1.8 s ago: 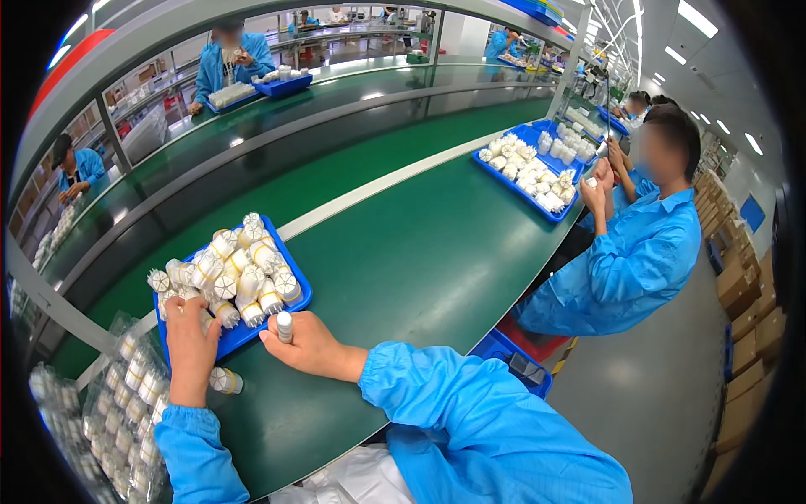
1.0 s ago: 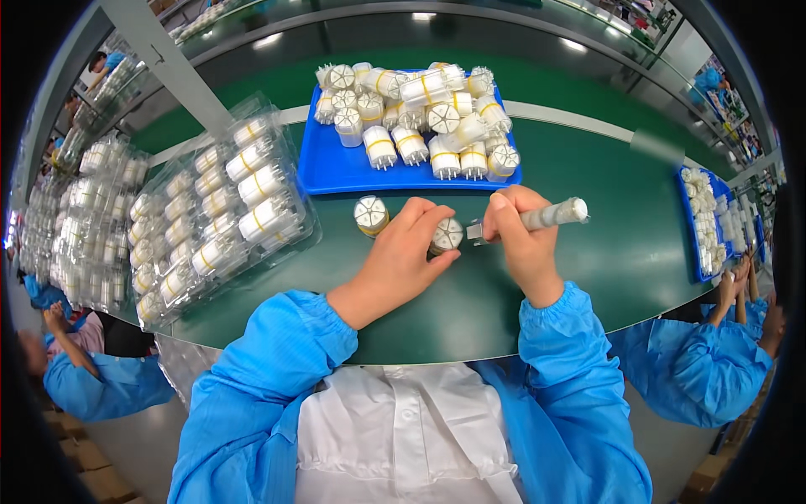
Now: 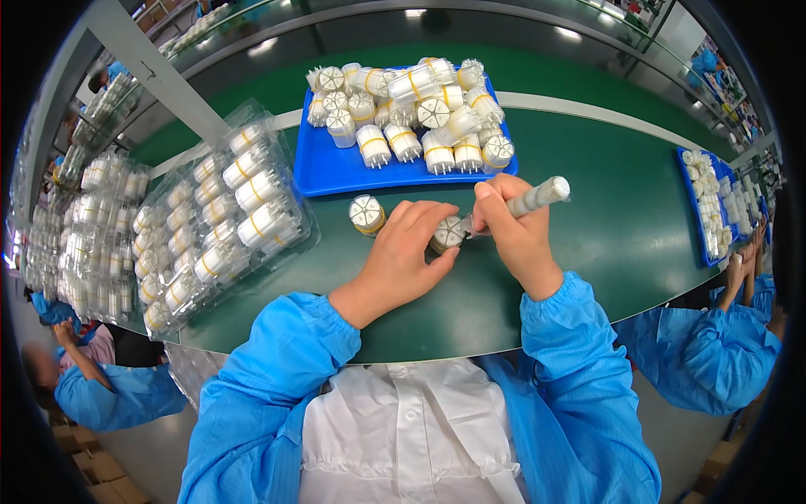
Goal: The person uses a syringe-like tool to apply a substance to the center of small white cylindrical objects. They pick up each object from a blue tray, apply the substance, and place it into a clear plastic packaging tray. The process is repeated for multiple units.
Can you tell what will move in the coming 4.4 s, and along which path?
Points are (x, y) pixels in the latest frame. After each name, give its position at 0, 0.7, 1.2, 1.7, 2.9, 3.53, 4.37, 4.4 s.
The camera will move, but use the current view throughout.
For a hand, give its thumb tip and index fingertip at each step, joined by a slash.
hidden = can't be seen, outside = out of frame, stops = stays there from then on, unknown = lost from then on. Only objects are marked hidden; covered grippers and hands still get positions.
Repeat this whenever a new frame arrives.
syringe-like hand tool: (519, 205) (520, 201) (515, 212) (515, 207) (517, 202) (512, 208) (501, 218) (501, 220)
white cylindrical bundle with yellow band: (447, 234) (449, 232) (450, 234) (450, 234) (373, 216) (218, 112) hidden hidden
left hand: (451, 251)/(455, 210) (452, 250)/(454, 202) (451, 248)/(452, 206) (452, 248)/(449, 197) (382, 235)/(360, 183) (227, 111)/(212, 106) (303, 90)/(304, 72) (318, 91)/(319, 71)
right hand: (473, 189)/(486, 218) (480, 185)/(490, 216) (472, 193)/(483, 222) (472, 192)/(482, 221) (482, 181)/(490, 211) (475, 189)/(485, 217) (462, 204)/(485, 226) (461, 204)/(484, 226)

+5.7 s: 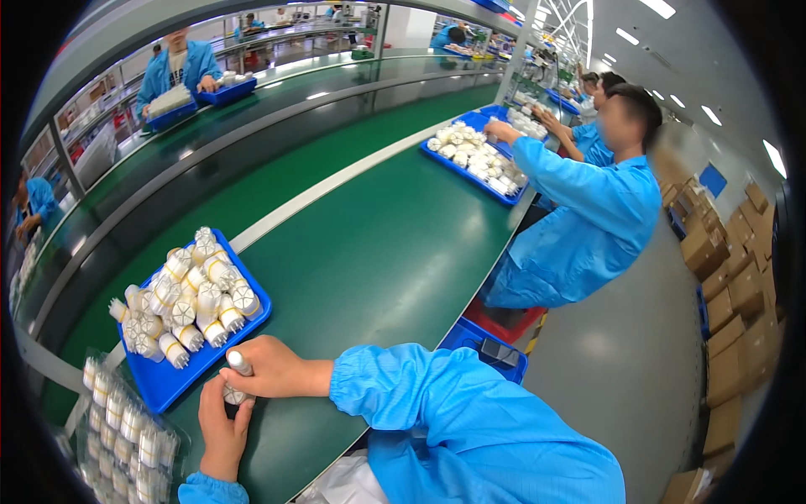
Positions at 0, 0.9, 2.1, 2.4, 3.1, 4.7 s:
syringe-like hand tool: (237, 364) (234, 364) (220, 361) (246, 352) (252, 349) (237, 354)
left hand: (249, 404)/(227, 376) (244, 396)/(219, 375) (238, 397)/(214, 382) (245, 386)/(221, 371) (250, 388)/(222, 369) (257, 386)/(231, 365)
right hand: (227, 374)/(243, 372) (227, 378)/(241, 374) (225, 379)/(225, 365) (233, 372)/(241, 366) (240, 373)/(245, 369) outside

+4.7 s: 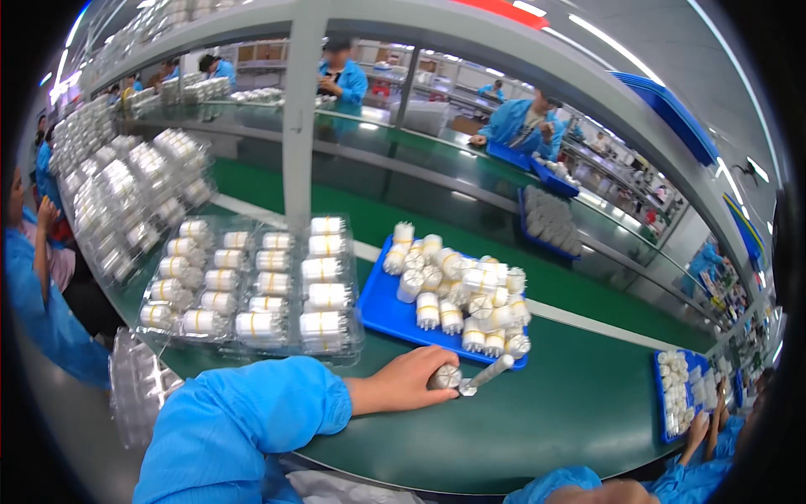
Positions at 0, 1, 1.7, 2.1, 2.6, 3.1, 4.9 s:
white cylindrical bundle with yellow band: (446, 378) (446, 381) (429, 379) (441, 403) (438, 411) (439, 411) (419, 386)
blue tray of upright white cylinders: (549, 222) (549, 222) (549, 222) (549, 222) (548, 220) (547, 225) (565, 319)
left hand: (451, 395)/(453, 364) (442, 397)/(445, 367) (428, 395)/(437, 365) (442, 419)/(462, 388) (442, 431)/(460, 402) (443, 427)/(460, 400) (425, 407)/(436, 375)

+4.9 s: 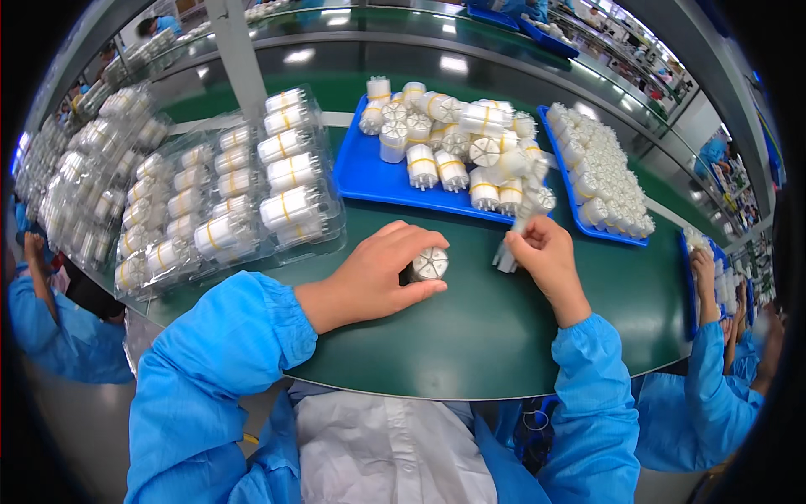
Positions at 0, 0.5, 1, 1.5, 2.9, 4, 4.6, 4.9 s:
syringe-like hand tool: (520, 229) (494, 229) (524, 236) (517, 243) (523, 236) (508, 240) (491, 237) (488, 241)
white cylindrical bundle with yellow band: (428, 265) (424, 260) (441, 274) (441, 274) (447, 274) (428, 259) (423, 247) (407, 231)
left hand: (439, 291)/(446, 247) (440, 288)/(441, 241) (442, 304)/(447, 247) (442, 296)/(447, 246) (443, 296)/(453, 235) (436, 277)/(440, 232) (430, 266)/(426, 216) (416, 248)/(412, 200)
right hand: (507, 235)/(515, 238) (464, 248)/(474, 240) (471, 244)/(476, 241) (465, 248)/(475, 249) (470, 242)/(476, 247) stops

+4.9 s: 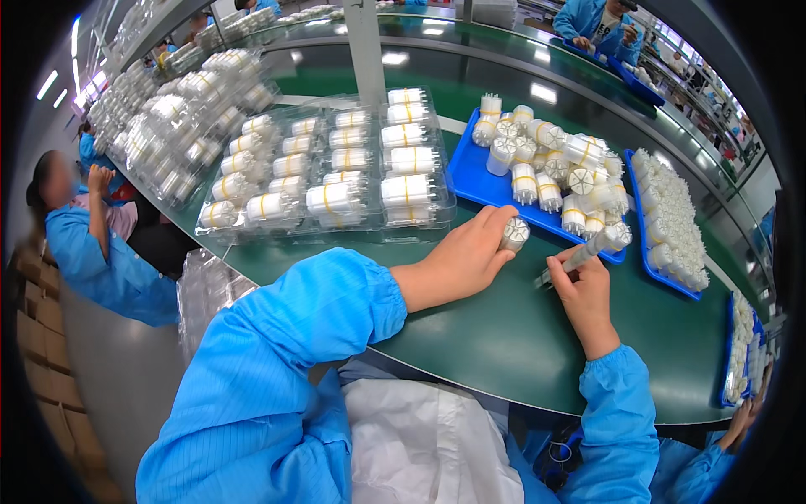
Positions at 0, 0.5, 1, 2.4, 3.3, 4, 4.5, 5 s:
syringe-like hand tool: (570, 262) (569, 256) (567, 254) (619, 264) stops
white cylindrical bundle with yellow band: (511, 234) (499, 223) (506, 222) stops
white cylindrical bundle with yellow band: (524, 184) (524, 184) hidden (546, 287) stops
left hand: (508, 256)/(514, 211) (489, 247)/(496, 196) (545, 194)/(532, 182) (541, 304)/(560, 267) (546, 306)/(565, 251) (542, 298)/(562, 247) (547, 305)/(567, 248) (546, 306)/(565, 253)
right hand: (550, 260)/(557, 262) (543, 261)/(552, 262) (541, 263)/(553, 263) (577, 258)/(581, 265) stops

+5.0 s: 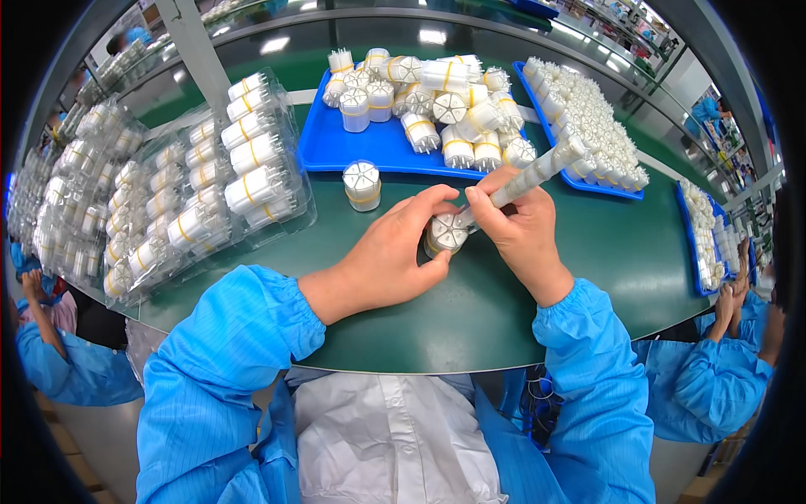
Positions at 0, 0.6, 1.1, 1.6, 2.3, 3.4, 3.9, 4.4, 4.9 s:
syringe-like hand tool: (519, 184) (510, 177) (500, 182) (494, 189) (485, 195) (534, 179) (519, 193) (522, 194) (533, 191)
white cylindrical bundle with yellow band: (361, 185) (361, 185) (372, 183) (174, 133) hidden hidden hidden hidden hidden
white cylindrical bundle with yellow band: (446, 234) (384, 243) hidden hidden hidden hidden hidden hidden hidden
white cylindrical bundle with yellow band: hidden hidden hidden hidden hidden (426, 225) (435, 241) stops
left hand: (450, 259)/(452, 195) (383, 260)/(397, 193) (378, 196)/(361, 162) (187, 138)/(173, 125) (352, 69)/(353, 55) (425, 251)/(430, 203) (436, 270)/(441, 217) (439, 263)/(442, 203) (441, 265)/(441, 204)
right hand: (469, 193)/(477, 200) (467, 190)/(477, 195) (464, 195)/(474, 201) (459, 199)/(470, 205) (451, 209)/(469, 210) (483, 181)/(483, 187) (461, 208)/(472, 211) (466, 203)/(476, 208) (474, 198)/(484, 203)

